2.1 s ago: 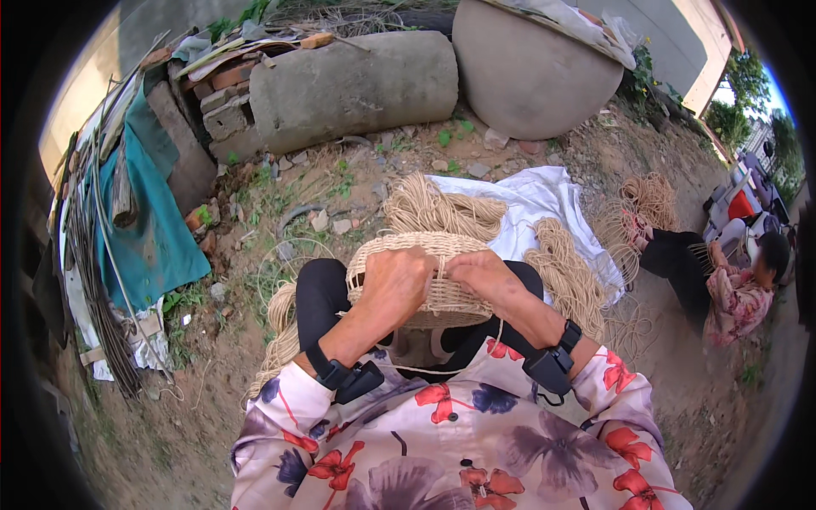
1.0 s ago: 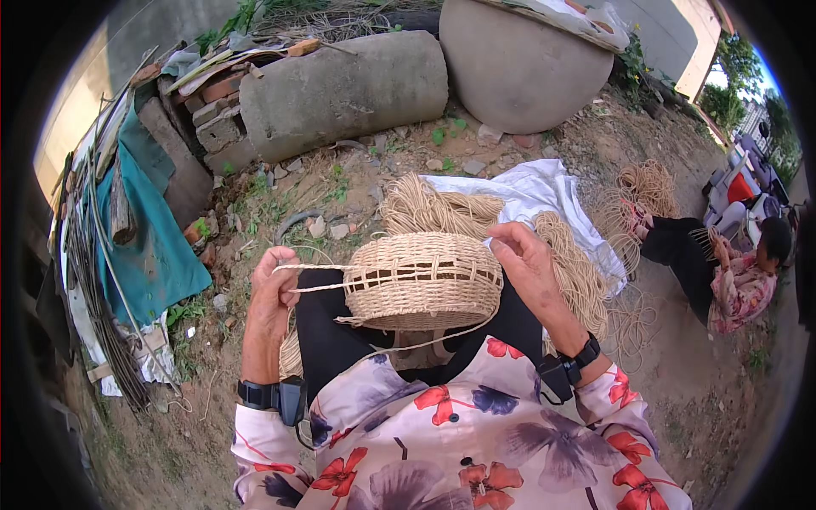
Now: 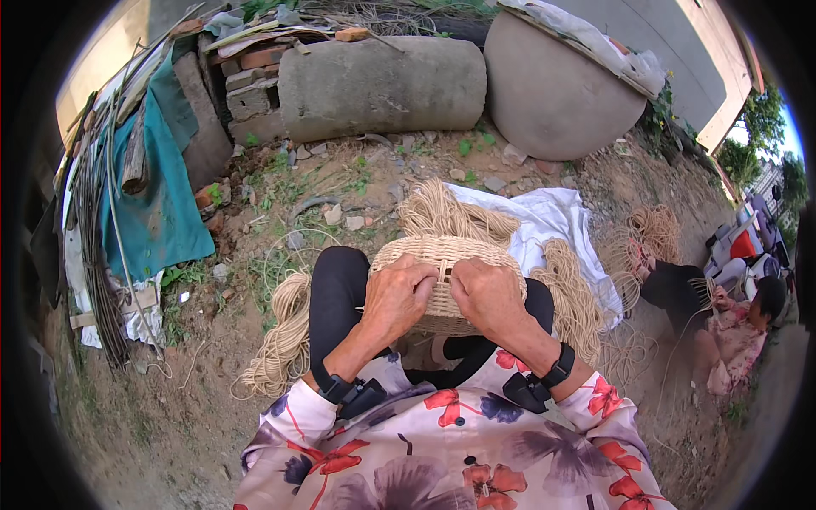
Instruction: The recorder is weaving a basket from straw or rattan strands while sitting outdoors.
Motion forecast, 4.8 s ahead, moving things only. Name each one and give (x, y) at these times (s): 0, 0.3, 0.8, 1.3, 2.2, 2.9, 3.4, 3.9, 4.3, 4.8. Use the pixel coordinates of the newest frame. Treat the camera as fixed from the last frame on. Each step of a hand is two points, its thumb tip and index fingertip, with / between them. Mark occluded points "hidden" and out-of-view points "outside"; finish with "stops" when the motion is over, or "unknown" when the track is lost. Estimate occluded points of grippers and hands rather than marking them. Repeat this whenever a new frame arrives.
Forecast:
woven straw basket: (444, 280) (445, 283) (444, 283) (444, 284) (442, 285) (450, 286) (452, 287) (453, 285) (464, 284) (453, 287)
straw weaving strand: (442, 272) (467, 301) (476, 304) (373, 246) (351, 286) (285, 259) (411, 276) (369, 286) (364, 287) (402, 275)
left hand: (428, 279)/(431, 274) (433, 283)/(439, 275) (438, 285)/(438, 280) (351, 230)/(353, 231) (345, 257)/(344, 245) (217, 253)/(215, 260) (394, 279)/(398, 273) (359, 251)/(366, 233) (446, 287)/(460, 278) (392, 282)/(390, 277)
right hand: (457, 280)/(462, 279) (452, 283)/(449, 296) (463, 286)/(454, 292) (526, 284)/(518, 277) (509, 326)/(512, 326) (523, 322)/(522, 321) (520, 320)/(518, 320) (521, 307)/(517, 301) (498, 300)/(487, 290) (516, 305)/(511, 300)

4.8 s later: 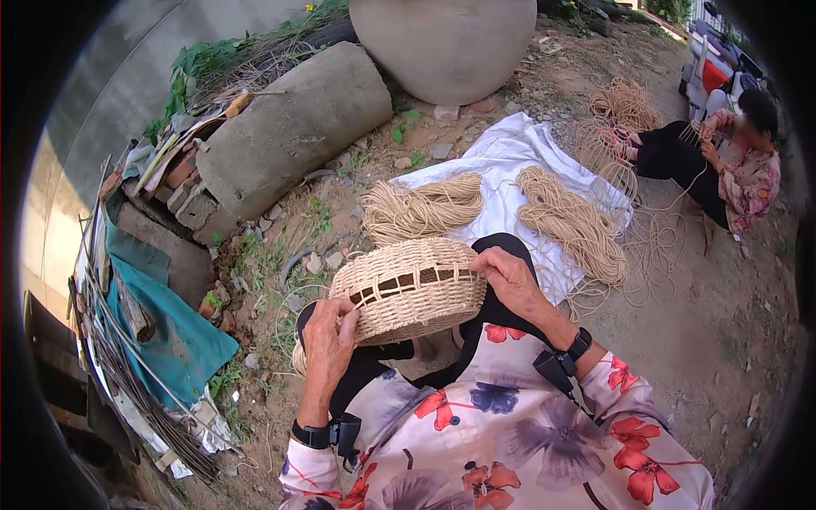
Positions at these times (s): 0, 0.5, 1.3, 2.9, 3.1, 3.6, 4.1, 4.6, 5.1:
woven straw basket: (409, 289) (403, 289) (393, 295) (384, 298) (385, 298) (390, 296) (396, 303) (363, 322) (385, 309)
straw weaving strand: (357, 303) (359, 305) (367, 310) (398, 368) (399, 361) (400, 361) (434, 357) (377, 417) (424, 378)
left hand: (351, 314)/(348, 311) (352, 316)/(349, 316) (364, 321)/(360, 322) (373, 307)/(372, 300) (381, 307)/(376, 304) (384, 306)/(388, 308) (363, 303)/(357, 301) (289, 321)/(286, 307) (374, 313)/(375, 304)
right hand: (486, 272)/(478, 270) (462, 277)/(447, 274) (426, 286)/(400, 286) (393, 283)/(400, 278) (386, 286)/(394, 280) (410, 296)/(417, 292) (425, 279)/(420, 252) (365, 321)/(344, 310) (391, 307)/(396, 307)

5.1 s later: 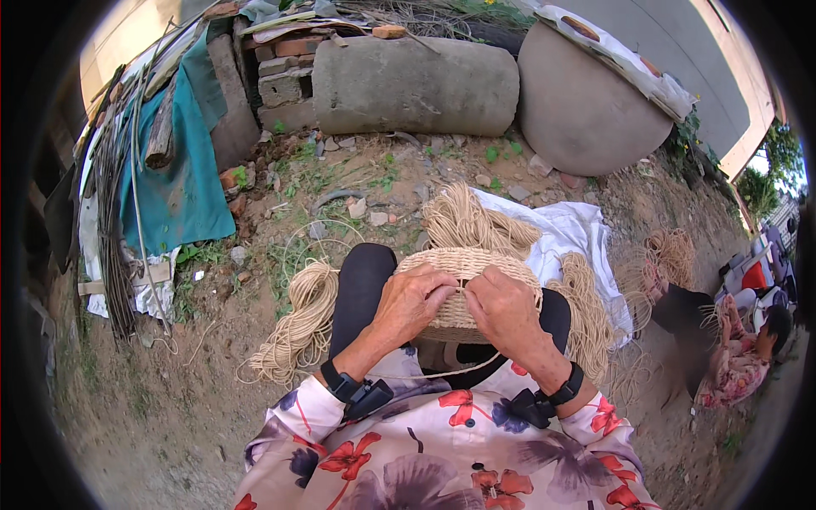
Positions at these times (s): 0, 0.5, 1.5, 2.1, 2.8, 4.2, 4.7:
woven straw basket: (463, 293) (460, 292) (449, 295) (465, 284) (471, 287) (479, 286) (480, 284)
straw weaving strand: (459, 371) (462, 374) (465, 364) (462, 355) (489, 349) (442, 274) (449, 279)
left hand: (447, 291)/(451, 284) (434, 288)/(440, 258) (464, 294)/(462, 269) (454, 260)/(456, 253) (413, 243)/(420, 236) (431, 284)/(432, 267) (441, 286)/(437, 280)
right hand: (472, 296)/(479, 298) (460, 291)/(469, 291) (485, 305)/(488, 302) (473, 301)/(477, 298) (529, 253)/(526, 254) (528, 291)/(524, 286) (505, 293)/(495, 281)

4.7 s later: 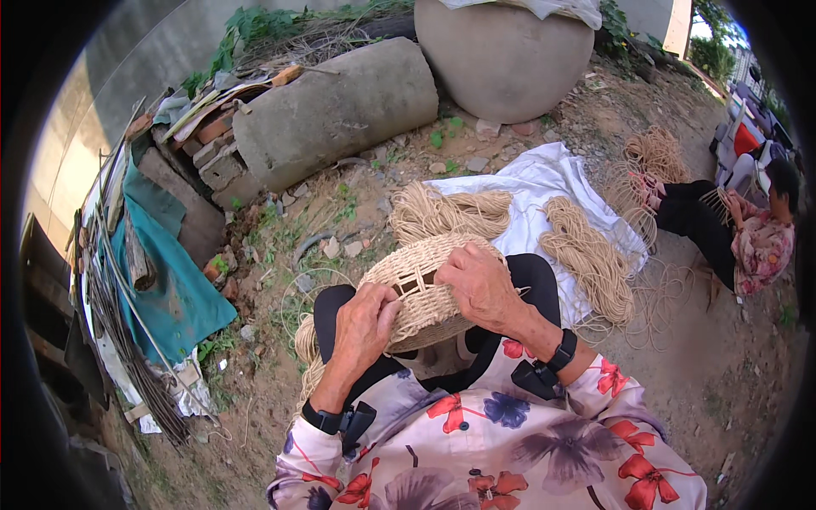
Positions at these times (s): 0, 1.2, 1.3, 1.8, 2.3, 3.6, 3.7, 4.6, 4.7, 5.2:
woven straw basket: (427, 291) (437, 293) (436, 291) (410, 298) (406, 299) (451, 322) (451, 322) (440, 311) stops
straw weaving strand: (403, 295) (379, 310) (379, 311) (371, 318) (376, 319) (472, 255) (485, 246) (462, 351) (461, 353) (489, 335)
left hand: (397, 305)/(392, 300) (371, 317)/(370, 323) (370, 318)/(369, 324) (359, 320)/(359, 325) (362, 321)/(362, 326) (469, 268)/(475, 255) (476, 268)/(479, 252) (443, 318)/(446, 312) stops
right hand: (463, 285)/(447, 279) (502, 267)/(492, 262) (499, 264)/(490, 260) (457, 272)/(444, 269) (421, 304)/(409, 299) (436, 278)/(444, 234) (458, 277)/(456, 239) (483, 310)/(483, 305) (474, 310)/(474, 306) (468, 302)/(460, 314)

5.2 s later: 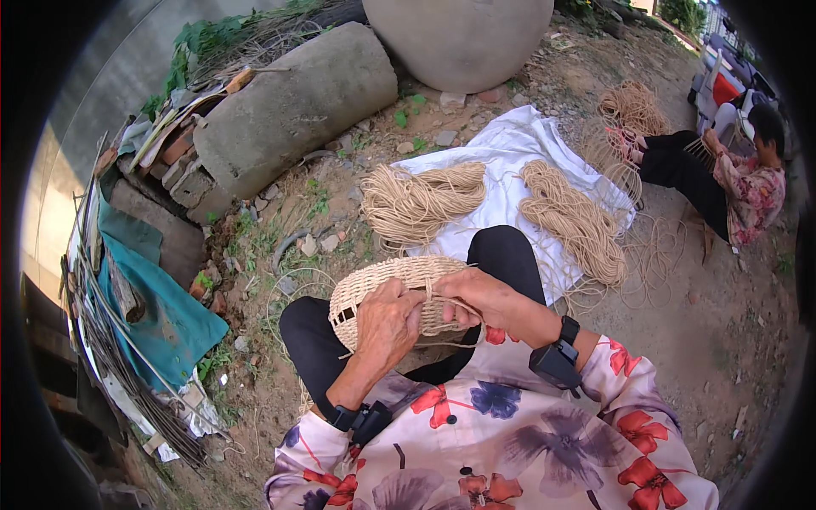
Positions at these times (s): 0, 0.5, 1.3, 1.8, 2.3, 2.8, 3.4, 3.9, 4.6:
straw weaving strand: (469, 319) (470, 313) (325, 314) (396, 281) (399, 293) (434, 303) (367, 296) (309, 300) (283, 334)
left hand: (416, 306)/(420, 299) (413, 296)/(415, 292) (291, 319)/(282, 312) (371, 284)/(367, 272) (386, 307)/(387, 299) (390, 302)/(390, 297) (348, 306)/(345, 301) (278, 298)/(283, 296) (362, 317)/(361, 313)
right hand: (442, 288)/(436, 301) (438, 284)/(434, 295) (386, 307)/(367, 254) (416, 291)/(406, 279) (416, 297)/(421, 296) (408, 287)/(413, 307) (466, 263)/(460, 256) (493, 273)/(487, 271) (484, 280)/(477, 278)

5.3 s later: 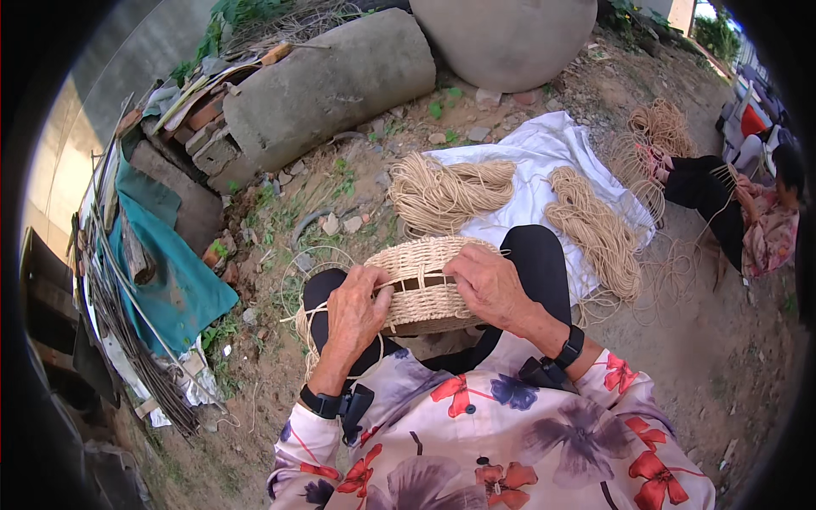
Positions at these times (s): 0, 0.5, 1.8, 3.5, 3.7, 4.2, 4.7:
straw weaving strand: (311, 312) (317, 321) (398, 338) (446, 396) (442, 399) (481, 354) (474, 373)
left hand: (387, 290)/(383, 280) (393, 297)/(393, 291) (393, 271)/(396, 268) (400, 276)/(402, 270) (405, 278)/(406, 272) (421, 284)/(423, 277) (423, 280)/(419, 277)
right hand: (461, 280)/(453, 273) (486, 277)/(470, 270) (526, 279)/(519, 265) (443, 267)/(449, 265) (437, 271)/(447, 269) (445, 276)/(441, 288) (445, 266)/(441, 281)

